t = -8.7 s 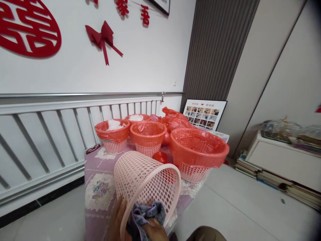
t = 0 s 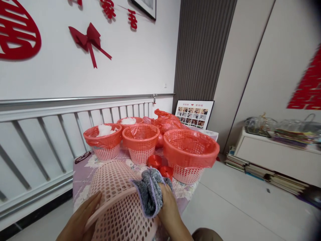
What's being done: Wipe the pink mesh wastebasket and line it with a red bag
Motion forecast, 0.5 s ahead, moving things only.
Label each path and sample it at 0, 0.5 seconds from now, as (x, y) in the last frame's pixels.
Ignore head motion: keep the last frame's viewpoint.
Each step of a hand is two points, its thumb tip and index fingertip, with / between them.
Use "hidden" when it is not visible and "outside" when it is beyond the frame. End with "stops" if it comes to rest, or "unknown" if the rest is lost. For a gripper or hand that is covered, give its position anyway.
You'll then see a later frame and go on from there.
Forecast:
gray-blue cleaning cloth: (150, 190) (159, 200)
left hand: (92, 218)/(99, 198) (87, 217)/(91, 196)
right hand: (155, 194)/(151, 189) (155, 203)/(154, 191)

